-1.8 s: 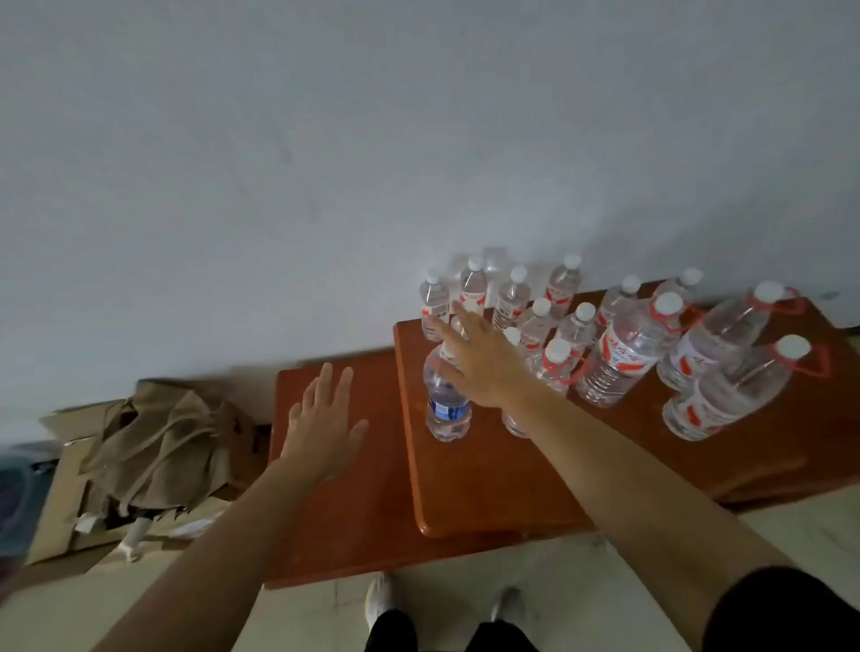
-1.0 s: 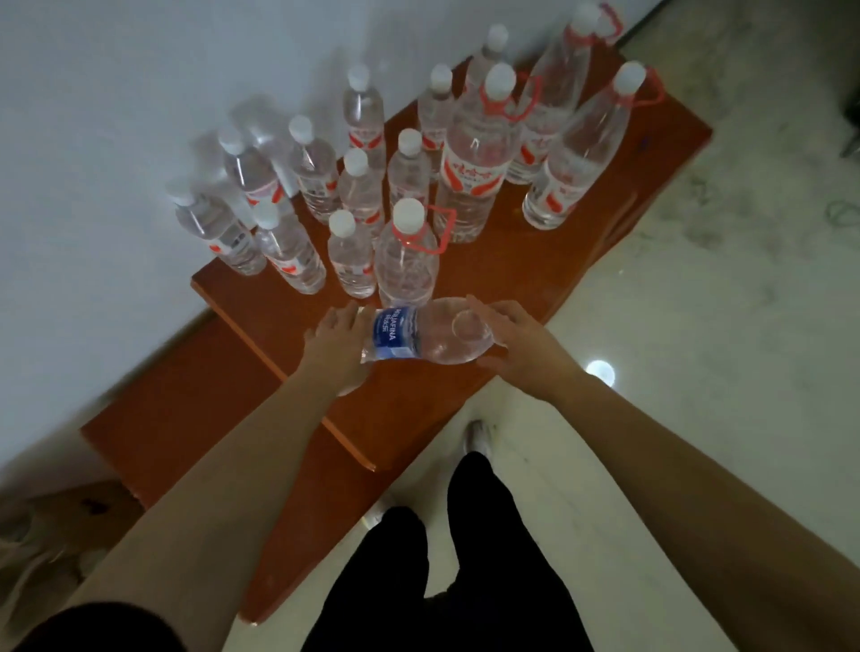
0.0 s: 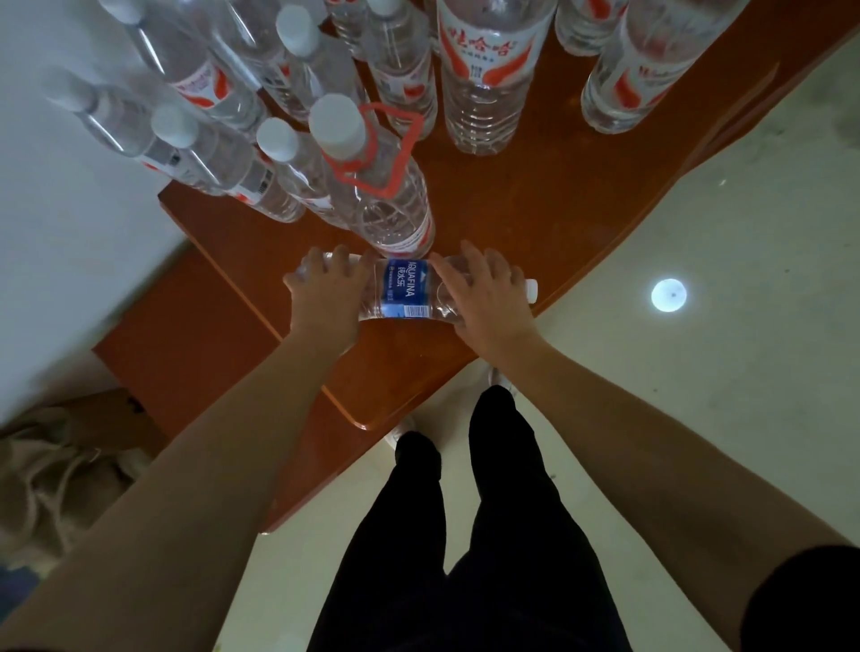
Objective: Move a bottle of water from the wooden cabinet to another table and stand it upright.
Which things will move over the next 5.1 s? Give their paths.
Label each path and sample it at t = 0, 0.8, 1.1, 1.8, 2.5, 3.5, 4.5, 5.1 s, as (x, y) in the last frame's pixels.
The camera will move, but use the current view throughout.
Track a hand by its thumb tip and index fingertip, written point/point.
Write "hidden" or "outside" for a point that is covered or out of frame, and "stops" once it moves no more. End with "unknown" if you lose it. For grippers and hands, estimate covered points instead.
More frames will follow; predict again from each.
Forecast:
clear water bottle with blue label: (410, 288) (428, 365) (604, 560) outside outside outside outside outside
left hand: (351, 331)/(364, 259) (350, 393)/(351, 311) (471, 487)/(517, 430) outside outside outside outside outside
right hand: (452, 322)/(443, 254) (483, 397)/(485, 320) (631, 595)/(744, 566) outside outside outside outside outside

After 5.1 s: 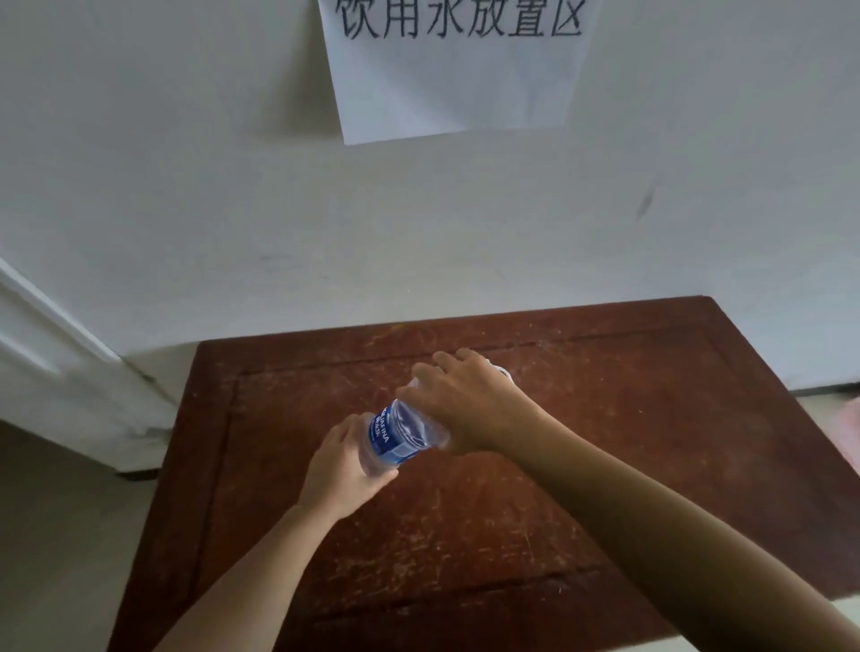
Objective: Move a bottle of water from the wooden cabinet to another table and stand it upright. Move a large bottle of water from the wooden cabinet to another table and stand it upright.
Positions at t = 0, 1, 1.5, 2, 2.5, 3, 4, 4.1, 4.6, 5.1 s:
clear water bottle with blue label: (408, 426) (330, 329) (311, 319) (319, 329) (319, 329) hidden hidden hidden hidden hidden
left hand: (396, 475)/(383, 429) (348, 372)/(330, 340) (338, 370)/(321, 337) (195, 332)/(176, 312) outside unknown
right hand: (436, 438)/(404, 390) (320, 270)/(340, 271) (283, 257)/(295, 255) (279, 287)/(289, 248) outside unknown

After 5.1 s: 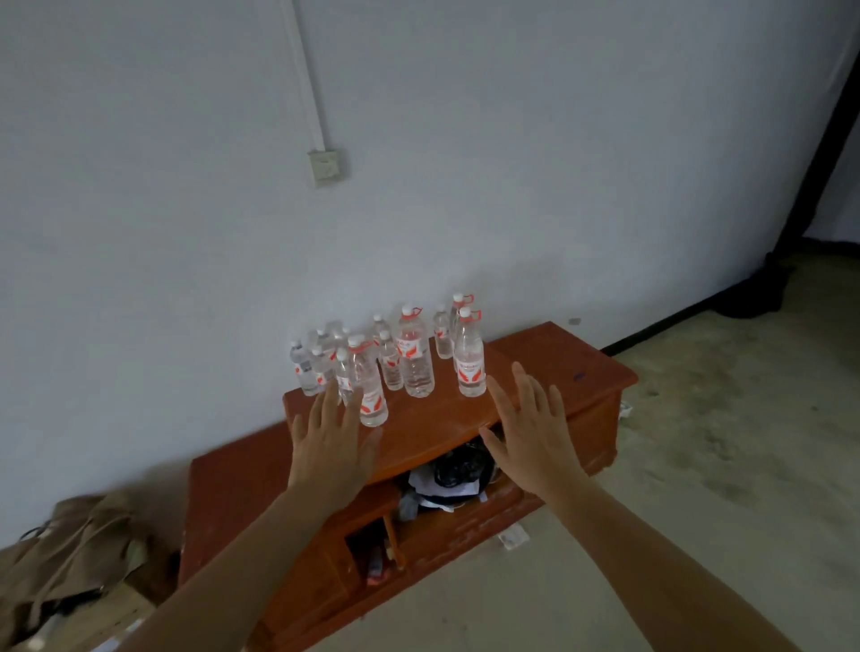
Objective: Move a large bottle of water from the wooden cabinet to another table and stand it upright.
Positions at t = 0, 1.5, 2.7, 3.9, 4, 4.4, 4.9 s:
large ribbed water bottle with red label and handle: (415, 352) (416, 343) (466, 412) (477, 421) (485, 416) (540, 400) (781, 591)
left hand: (380, 425)/(357, 387) (392, 341)/(386, 321) (459, 404)/(452, 379) (473, 399)/(468, 383) (477, 395)/(472, 379) (505, 383)/(522, 356) (648, 516)/(740, 480)
right hand: (480, 427)/(493, 378) (409, 315)/(415, 316) (485, 397)/(495, 373) (496, 416)/(501, 384) (497, 412)/(506, 381) (534, 414)/(560, 373) (734, 645)/(845, 613)

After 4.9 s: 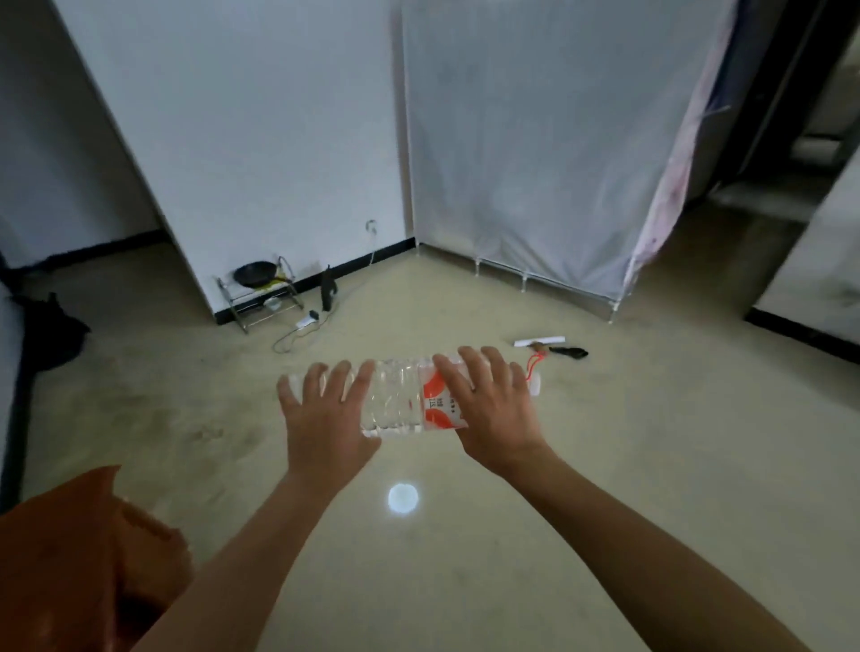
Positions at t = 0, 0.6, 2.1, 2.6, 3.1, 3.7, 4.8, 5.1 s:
large ribbed water bottle with red label and handle: (408, 395) (847, 365) outside outside outside outside outside outside
left hand: (367, 450)/(362, 373) (772, 395)/(795, 337) outside outside outside outside outside outside
right hand: (450, 423)/(446, 359) outside outside outside outside outside outside outside

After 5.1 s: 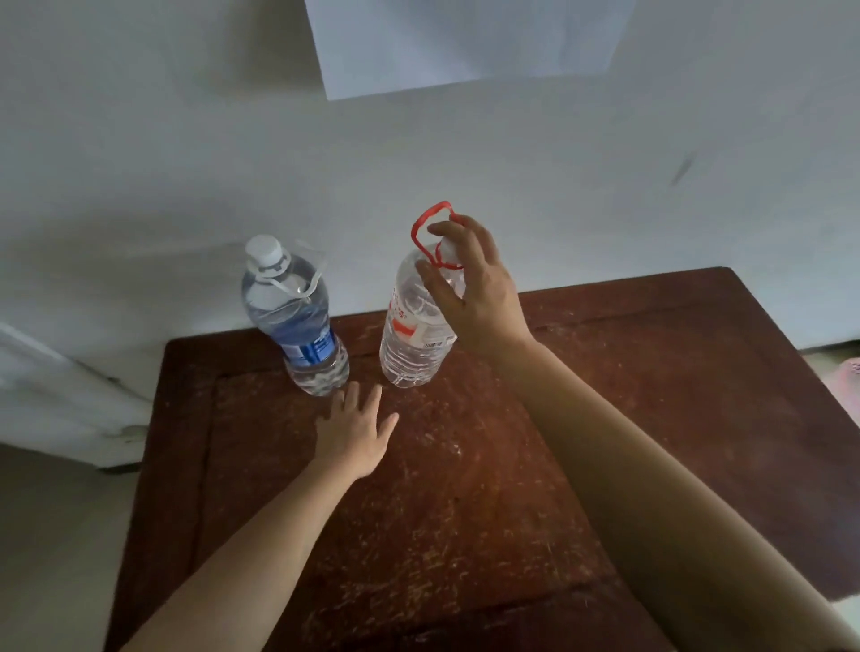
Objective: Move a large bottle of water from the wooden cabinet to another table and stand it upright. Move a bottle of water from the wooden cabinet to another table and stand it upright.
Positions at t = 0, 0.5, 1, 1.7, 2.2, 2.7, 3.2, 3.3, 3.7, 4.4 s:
large ribbed water bottle with red label and handle: (421, 320) (403, 320) (401, 302) stops
left hand: (395, 411)/(373, 382) (357, 455)/(339, 435) (109, 633)/(21, 608) unknown
right hand: (423, 262)/(433, 232) (378, 268)/(384, 231) (266, 439)/(246, 354) unknown

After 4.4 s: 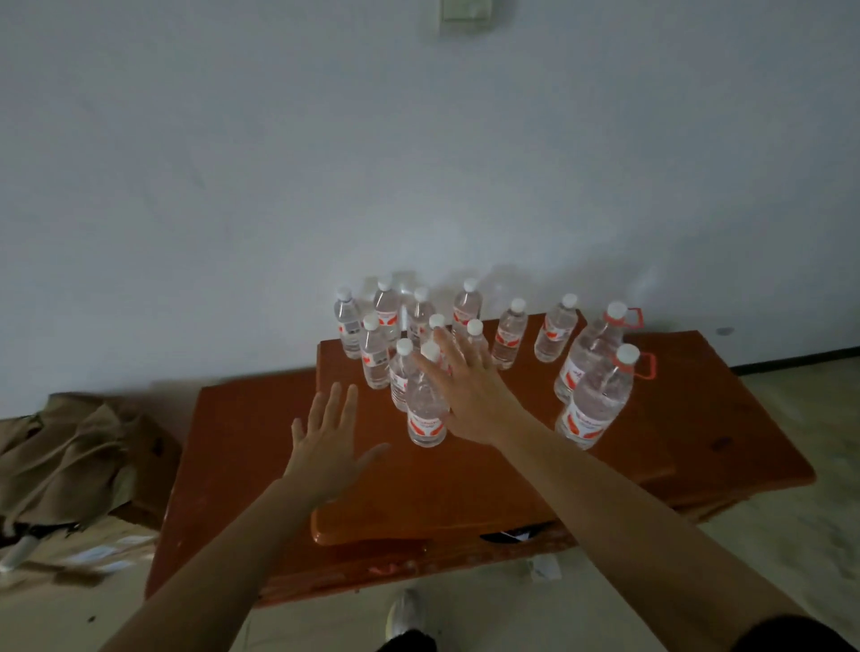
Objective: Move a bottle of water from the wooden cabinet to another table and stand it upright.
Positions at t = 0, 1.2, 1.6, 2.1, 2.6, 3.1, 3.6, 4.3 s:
tapered water bottle with red and white label: (427, 401) (474, 439) (446, 460) (460, 463) (605, 486) hidden hidden hidden
left hand: (389, 440)/(350, 383) (464, 437)/(460, 402) (441, 461)/(438, 416) (442, 463)/(448, 421) (567, 494)/(592, 444) unknown
right hand: (437, 401)/(417, 345) (532, 438)/(531, 413) (479, 469)/(496, 422) (498, 476)/(507, 436) (640, 557)/(685, 507) unknown

